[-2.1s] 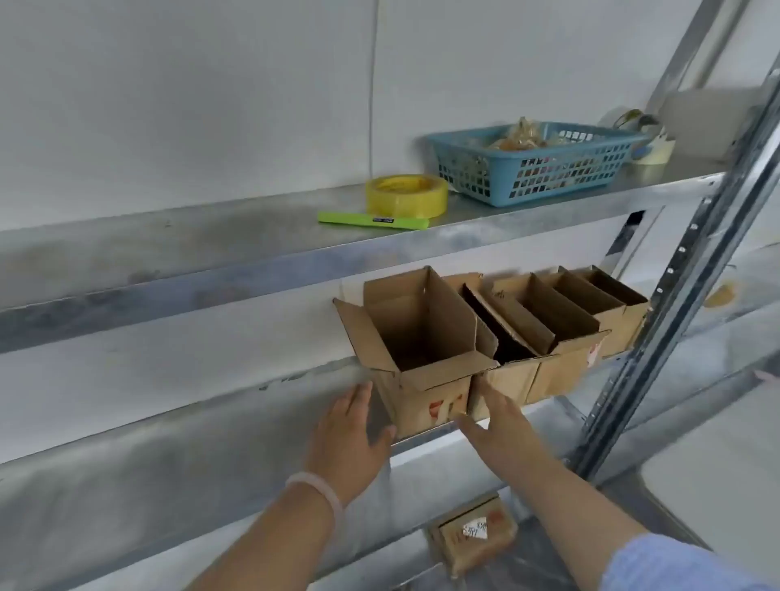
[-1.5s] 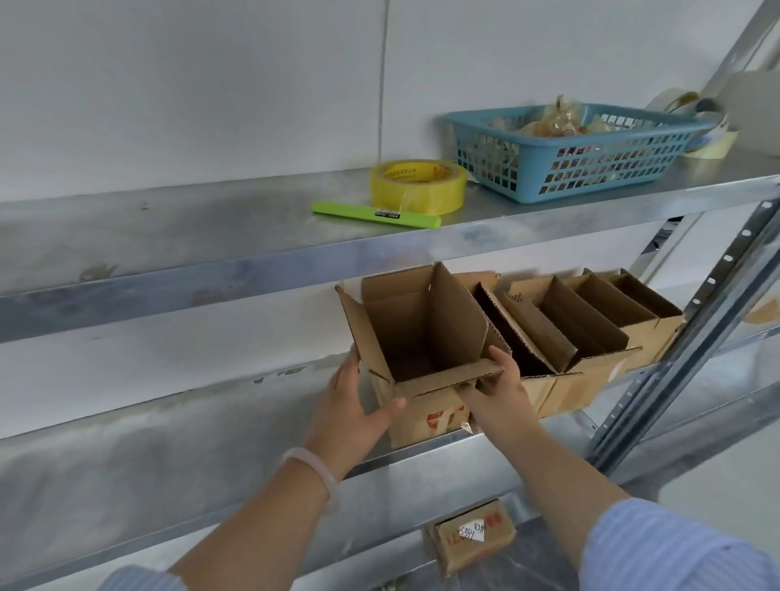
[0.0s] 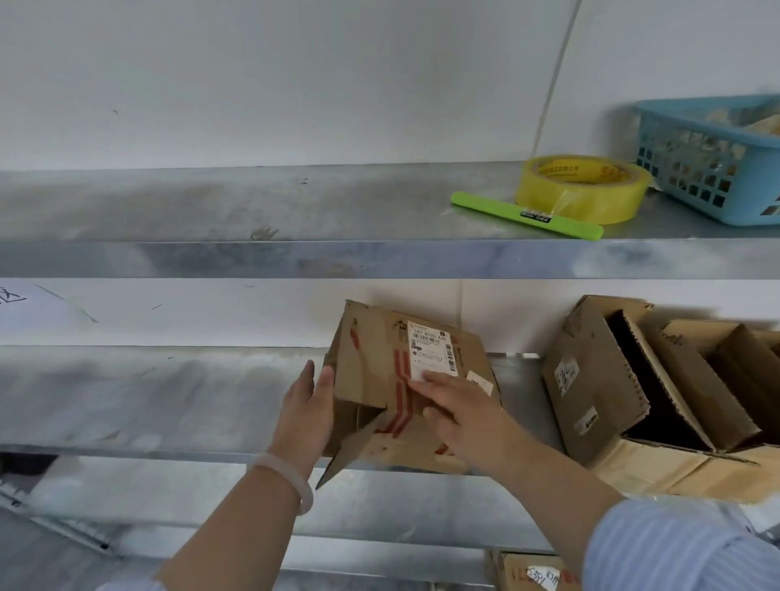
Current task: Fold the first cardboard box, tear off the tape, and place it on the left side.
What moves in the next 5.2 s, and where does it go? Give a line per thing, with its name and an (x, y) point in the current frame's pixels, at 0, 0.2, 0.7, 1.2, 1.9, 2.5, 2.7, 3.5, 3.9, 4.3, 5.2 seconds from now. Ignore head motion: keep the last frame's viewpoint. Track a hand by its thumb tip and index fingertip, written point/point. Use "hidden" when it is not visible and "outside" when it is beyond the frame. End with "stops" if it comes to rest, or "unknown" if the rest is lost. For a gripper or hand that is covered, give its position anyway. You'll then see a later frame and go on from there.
small brown cardboard box with red print: (408, 388) (406, 406) (399, 409) (369, 384) (391, 370) (393, 359) (403, 357) (395, 366) (393, 369) (404, 368) (419, 377)
left hand: (326, 363)/(318, 355) (344, 365)/(348, 338) (405, 434)/(394, 390) (417, 403)/(401, 349) (348, 346)/(346, 322) (330, 336)/(318, 310) (334, 323)/(333, 300) (333, 305)/(346, 291) (323, 314)/(330, 296) (339, 321)/(354, 334) (352, 372)/(358, 371)
right hand: (424, 403)/(406, 375) (414, 422)/(399, 396) (459, 411)/(462, 389) (443, 381)/(431, 349) (445, 344)/(438, 321) (444, 330)/(442, 307) (454, 322)/(452, 293) (449, 331)/(446, 314) (445, 336)/(441, 330) (458, 342)/(464, 299) (389, 405)/(394, 324)

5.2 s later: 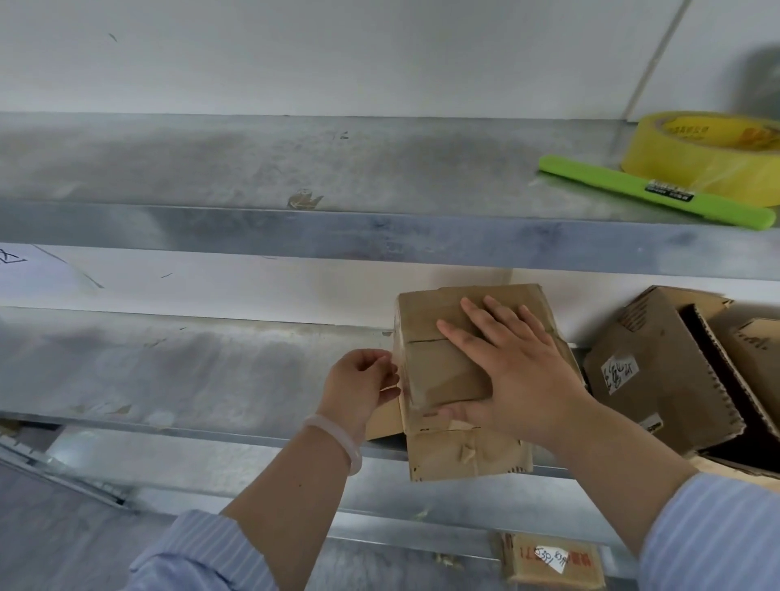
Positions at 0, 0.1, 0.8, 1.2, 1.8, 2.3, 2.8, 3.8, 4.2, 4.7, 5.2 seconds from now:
small brown cardboard box with red print: (473, 378) (473, 376) (461, 365) (463, 370) (466, 375) (471, 380) (465, 376) (453, 372) stops
strip of clear packing tape: hidden hidden hidden (388, 379) (398, 371) (406, 376) (405, 376) (386, 324) (385, 339) (389, 341) (392, 348)
left hand: (386, 361)/(392, 360) (384, 357)/(384, 349) (420, 367)/(423, 345) (408, 374)/(399, 357) (397, 370)/(398, 373) (389, 373)/(401, 379) (411, 375)/(394, 375) (377, 316)/(376, 306) (371, 319)/(383, 319) (400, 342)/(393, 334) (391, 349)/(400, 341)
right hand: (438, 408)/(441, 313) (438, 406)/(439, 312) (437, 378)/(438, 312) (427, 371)/(435, 319) (425, 373)/(437, 322) (430, 374)/(438, 325) (427, 373)/(441, 326) (424, 371)/(443, 332) (424, 382)/(437, 338) stops

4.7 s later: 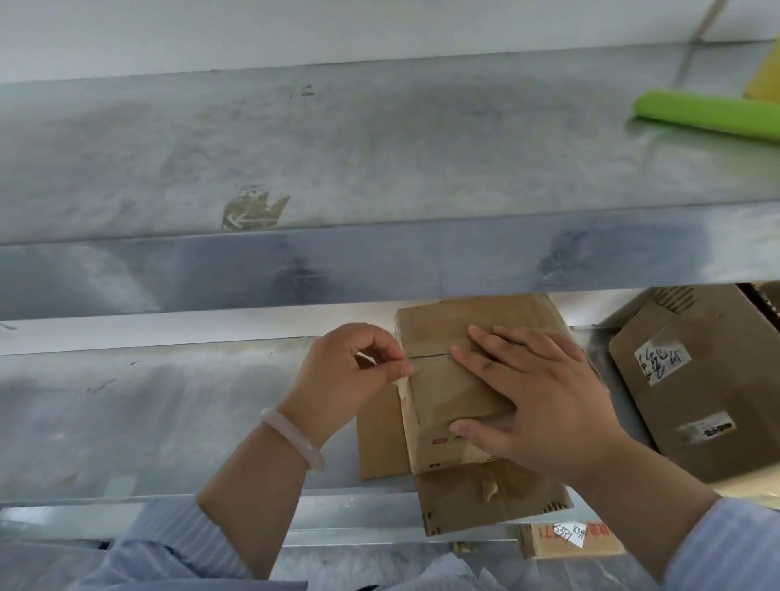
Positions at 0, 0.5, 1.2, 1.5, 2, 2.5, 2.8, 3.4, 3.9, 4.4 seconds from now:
small brown cardboard box with red print: (480, 397) (481, 397) (483, 399) (482, 397) (477, 412) (472, 414) (471, 413) (470, 413) (466, 414) (464, 411)
strip of clear packing tape: (401, 370) (405, 379) (407, 376) (404, 369) (398, 400) (393, 401) (394, 399) (389, 391) (383, 388) (379, 382)
left hand: (412, 367)/(403, 359) (402, 376)/(412, 365) (399, 369)/(405, 373) (373, 312)/(386, 311) (388, 334)/(405, 342) (403, 336)/(399, 343) (399, 332)/(394, 346) (346, 348)/(363, 336) (360, 342)/(369, 345) (350, 348)/(363, 352)
right hand: (452, 420)/(457, 349) (452, 418)/(456, 348) (466, 390)/(455, 325) (462, 392)/(453, 328) (462, 407)/(448, 361) (459, 402)/(443, 364) (459, 401)/(442, 364) (458, 398)/(441, 363) (455, 394)/(436, 350) (448, 391)/(431, 346)

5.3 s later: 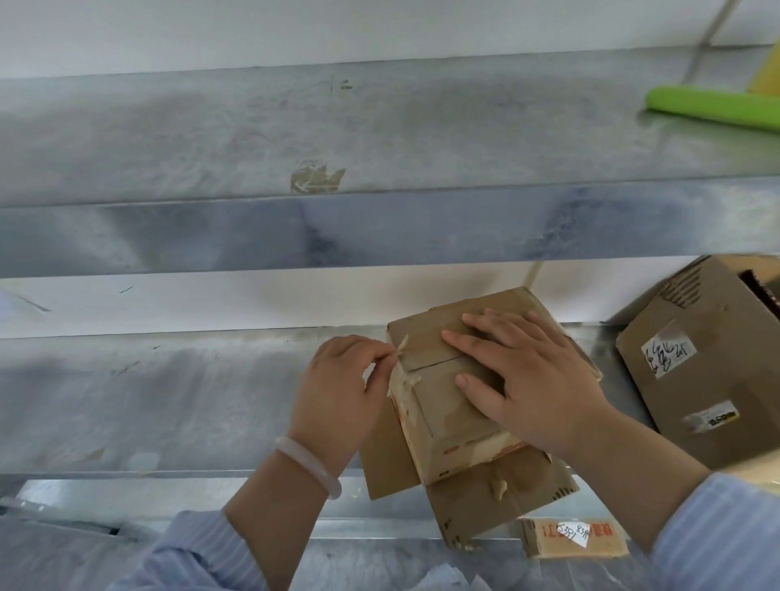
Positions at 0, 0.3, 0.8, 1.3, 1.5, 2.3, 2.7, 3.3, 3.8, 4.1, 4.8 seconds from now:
left hand: (389, 356)/(392, 354) (378, 365)/(391, 378) (364, 361)/(387, 365) (395, 397)/(384, 386) (382, 397)/(376, 384) (371, 378)/(364, 362) (385, 375)/(395, 382) (390, 378)/(393, 376) (393, 381)/(401, 381) (366, 362)/(378, 371) (394, 351)/(393, 370)

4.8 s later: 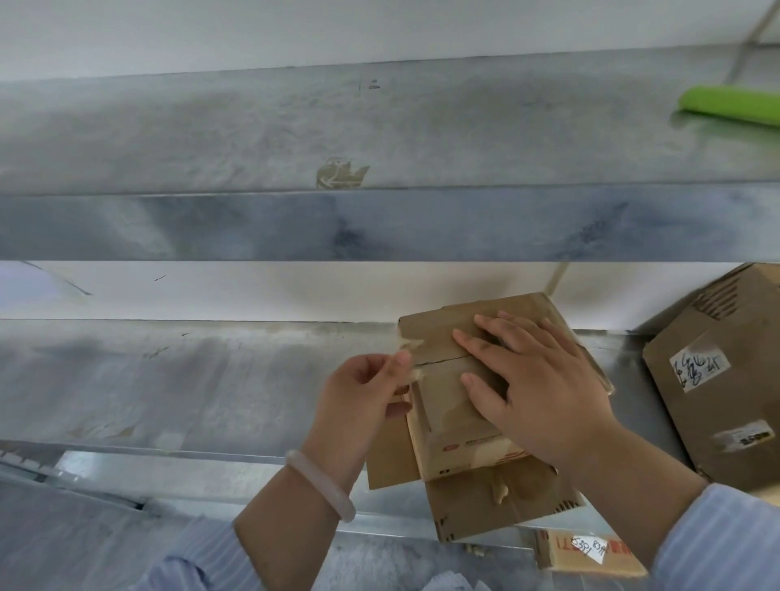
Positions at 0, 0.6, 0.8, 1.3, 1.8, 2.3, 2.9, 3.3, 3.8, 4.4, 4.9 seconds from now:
strip of clear packing tape: (412, 362) (421, 343) (419, 342) (426, 335) (424, 344) (429, 343) (492, 332) (453, 347) (516, 336) stops
left hand: (410, 348)/(408, 367) (414, 342)/(419, 347) (414, 337)/(418, 343) (428, 329)/(431, 333) (433, 354)/(424, 342) (431, 357)/(407, 331) (422, 358)/(436, 336) (432, 355)/(439, 331) (459, 364)/(450, 312) (495, 368)/(475, 307) (502, 366)/(479, 309)
right hand: (466, 369)/(457, 327) (467, 366)/(457, 323) (464, 364)/(454, 320) (422, 346)/(424, 334) (430, 334)/(428, 342) (424, 338)/(435, 346) (506, 310)/(508, 315) (461, 337)/(460, 327) (528, 330)/(531, 330) (510, 323)/(531, 337) (515, 328)/(529, 346)

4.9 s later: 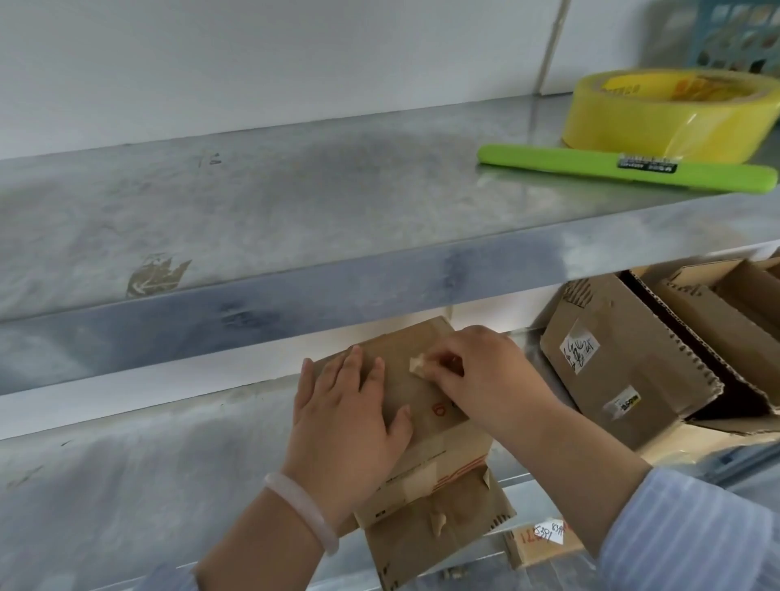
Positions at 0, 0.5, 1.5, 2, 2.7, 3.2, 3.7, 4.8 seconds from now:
small brown cardboard box with red print: (400, 429) (403, 427) (409, 422) (419, 414) stops
strip of clear packing tape: (420, 364) (470, 340) stops
left hand: (407, 401)/(383, 346) (412, 391)/(396, 334) (438, 377)/(419, 327) (437, 362)/(411, 321) (439, 363)/(414, 322) stops
right hand: (417, 358)/(433, 371) (478, 338)/(487, 346) (475, 414)/(491, 383) (479, 401)/(503, 389) (499, 389)/(495, 399) (507, 379)/(502, 383) (493, 392)/(491, 378) (497, 378)/(485, 362)

